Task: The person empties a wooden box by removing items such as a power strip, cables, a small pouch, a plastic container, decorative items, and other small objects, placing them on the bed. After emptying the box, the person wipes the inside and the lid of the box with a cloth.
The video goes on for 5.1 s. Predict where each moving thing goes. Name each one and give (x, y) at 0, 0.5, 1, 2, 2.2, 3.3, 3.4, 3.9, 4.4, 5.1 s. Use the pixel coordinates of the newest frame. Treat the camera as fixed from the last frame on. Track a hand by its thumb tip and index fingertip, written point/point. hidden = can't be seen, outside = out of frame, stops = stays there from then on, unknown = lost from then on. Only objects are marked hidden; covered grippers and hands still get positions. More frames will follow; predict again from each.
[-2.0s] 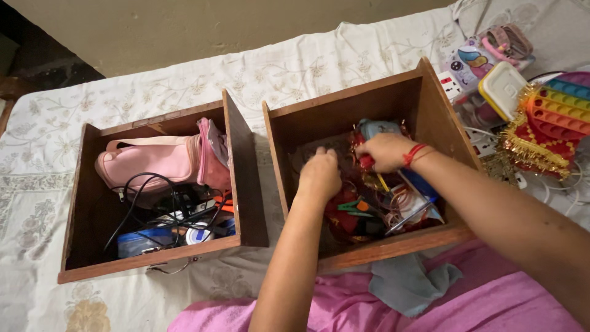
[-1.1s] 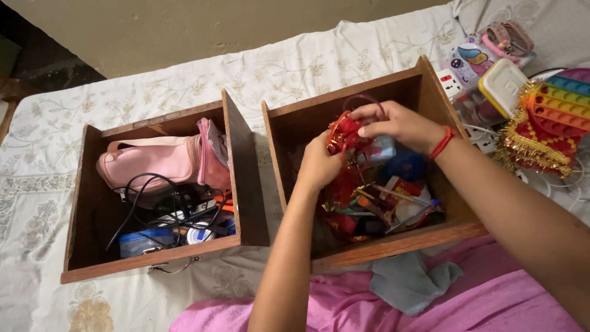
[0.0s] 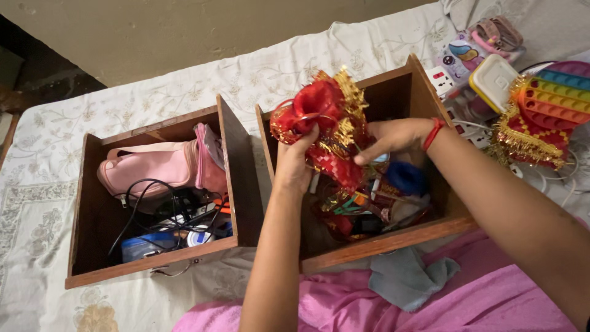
red cloth with gold tinsel and bangles: (323, 124) (307, 122) (320, 133) (322, 126) (323, 126) (314, 122) (315, 123) (333, 130) (340, 138) (535, 63)
left hand: (315, 127)/(309, 113) (295, 125)/(286, 110) (309, 135)/(307, 128) (330, 132)/(327, 120) (320, 128)/(316, 116) (307, 123)/(303, 116) (311, 125)/(310, 118) (326, 134)/(327, 122) (330, 135)/(334, 129) (482, 96)/(477, 75)
right hand: (359, 164)/(342, 146) (356, 161)/(355, 160) (366, 111)/(358, 102) (336, 136)/(326, 100) (352, 111)/(353, 88) (361, 108)/(355, 119) (357, 119)/(345, 120) (348, 128)/(352, 101) (347, 147)/(337, 136) (543, 65)/(527, 51)

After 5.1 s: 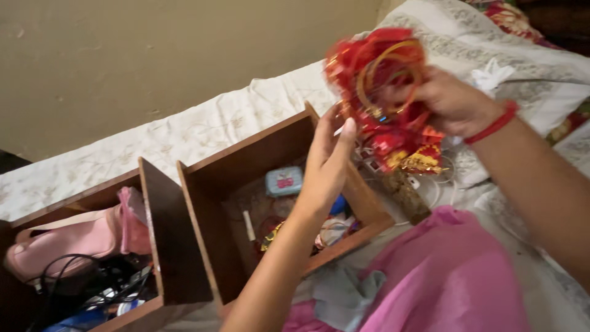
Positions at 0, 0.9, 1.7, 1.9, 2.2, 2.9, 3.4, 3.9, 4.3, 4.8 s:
red cloth with gold tinsel and bangles: (383, 92) (360, 142) stops
small red card box with yellow lettering: (320, 210) (320, 210) (320, 210) (320, 210) (320, 210) (305, 206) (258, 175) (356, 89) (382, 140) (380, 140)
left hand: (347, 124)/(347, 105) (392, 183)/(390, 166) (265, 204)/(263, 196) (263, 207)/(263, 196) (272, 212)/(267, 204) (276, 212)/(265, 201) (261, 177)/(250, 172) (268, 179)/(262, 178) (398, 189)/(391, 160) (351, 180)/(346, 154)
right hand: (391, 93)/(380, 82) (366, 165)/(361, 141) (288, 195)/(280, 170) (314, 204)/(315, 181) (319, 204)/(315, 195) (303, 206)/(296, 194) (263, 169)/(259, 162) (373, 84)/(371, 74) (380, 146)/(398, 125) (363, 115)/(371, 90)

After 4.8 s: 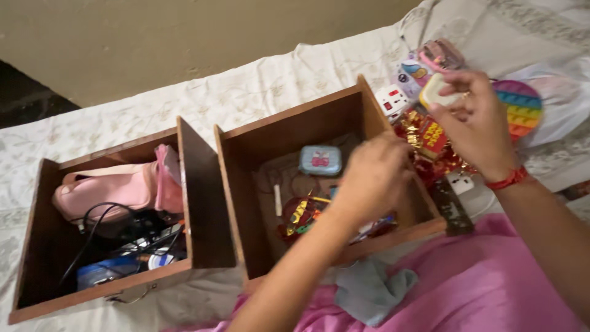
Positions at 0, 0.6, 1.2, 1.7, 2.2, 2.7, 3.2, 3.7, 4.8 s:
light blue zip pouch: (320, 160) (319, 155) (334, 139) (457, 110) (450, 109) (449, 105) (454, 101) stops
green clothes peg: (314, 227) (314, 227) (314, 227) (314, 227) (314, 227) (314, 227) (314, 227) hidden (288, 157)
left hand: (404, 179)/(405, 150) (290, 184)/(288, 165) (285, 161)/(285, 135) (470, 177)/(471, 135) (462, 193)/(459, 173) (383, 173)/(388, 145) (278, 182)/(268, 164) (284, 187)/(278, 172) (296, 165)/(284, 153)
right hand: (431, 108)/(446, 81) (319, 171)/(325, 144) (334, 146)/(346, 129) (459, 111)/(473, 92) (460, 107)/(464, 91) (449, 101)/(457, 77) (308, 208)/(302, 189) (298, 218)/(300, 212) (290, 154)/(284, 149)

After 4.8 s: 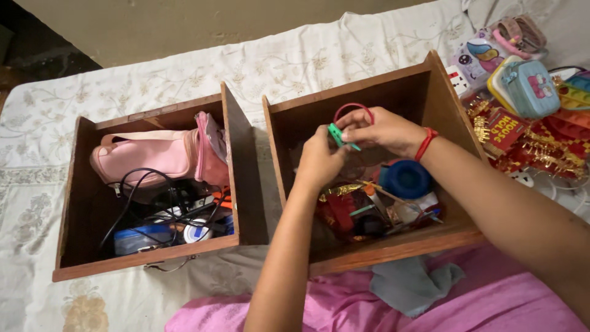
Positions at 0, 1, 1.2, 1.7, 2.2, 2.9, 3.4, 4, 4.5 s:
green clothes peg: (341, 137) hidden hidden (361, 147) (362, 115) (351, 135) (346, 150) (336, 150) (335, 150)
bunch of pencil, compass and small items: (361, 188) (361, 188) (357, 182) (348, 165) (340, 153) (317, 134) (324, 135) (309, 136) (310, 136)
left hand: (348, 147)/(335, 133) (334, 159)/(329, 151) (334, 161)/(329, 153) (367, 185)/(341, 152) (365, 156)/(353, 138) (334, 136)/(329, 132) (340, 133)/(338, 135) (327, 134)/(331, 133) (327, 133)/(330, 135)
right hand: (346, 135)/(337, 129) (360, 196)/(352, 184) (368, 191)/(361, 186) (361, 165)/(362, 160) (354, 121)/(351, 125) (345, 122)/(347, 137) (345, 132)/(339, 130) (346, 179)/(355, 168) (344, 185)/(340, 184)

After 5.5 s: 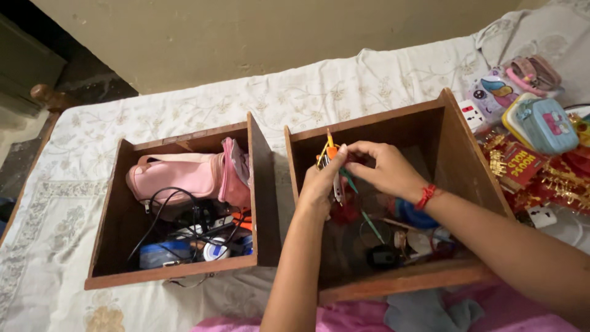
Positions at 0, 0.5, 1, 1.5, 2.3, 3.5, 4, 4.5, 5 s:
green clothes peg: (348, 179) (349, 180) (358, 182) (444, 190) outside outside stops
bunch of pencil, compass and small items: (331, 160) (327, 162) (322, 162) (415, 151) outside (575, 125) stops
red ribbon: (345, 210) (349, 195) (366, 187) (500, 158) (572, 190) (562, 193) stops
thick blue plastic ring: (419, 214) (419, 214) (419, 214) (419, 214) (419, 214) (419, 214) (419, 214) (411, 216) (395, 207)
left hand: (342, 148)/(344, 163) (341, 157)/(343, 162) (335, 160)/(343, 160) (438, 154)/(439, 157) outside (523, 128)/(523, 115) (361, 188)/(361, 179) (348, 198)/(348, 188) (347, 198)/(345, 189)
right hand: (349, 167)/(343, 154) (370, 138)/(365, 133) (367, 194)/(360, 192) (549, 146)/(520, 131) outside (575, 138)/outside (388, 205)/(375, 178) (404, 201)/(398, 190) (391, 209)/(387, 195)

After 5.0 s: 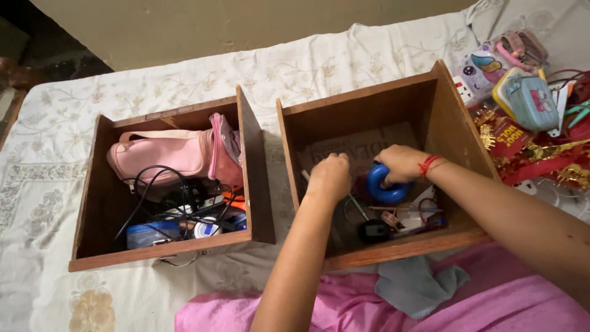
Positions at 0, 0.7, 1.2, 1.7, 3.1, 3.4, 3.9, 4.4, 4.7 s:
thick blue plastic ring: (389, 184) outside (547, 96) (564, 80) (570, 91) stops
black charger plug: (372, 231) (372, 231) (372, 231) hidden (362, 214) (359, 184) (444, 107) (584, 85) (588, 81)
small pink patterned tape roll: (390, 219) (390, 219) hidden hidden hidden (376, 194) (430, 139) (558, 111) (558, 134)
left hand: (343, 176)/(341, 166) (398, 170)/(405, 146) (570, 173)/outside (526, 170)/(541, 144) (340, 173)/(335, 160) (337, 173)/(336, 161) (337, 169)/(338, 158) (564, 189)/(576, 160) (479, 172)/(495, 156)
right hand: (385, 186)/(381, 172) outside (551, 93)/(563, 69) (556, 78)/(561, 47) (376, 221)/(362, 208) (369, 191)/(363, 180) (445, 124)/(441, 99) (573, 93)/outside (572, 99)/outside

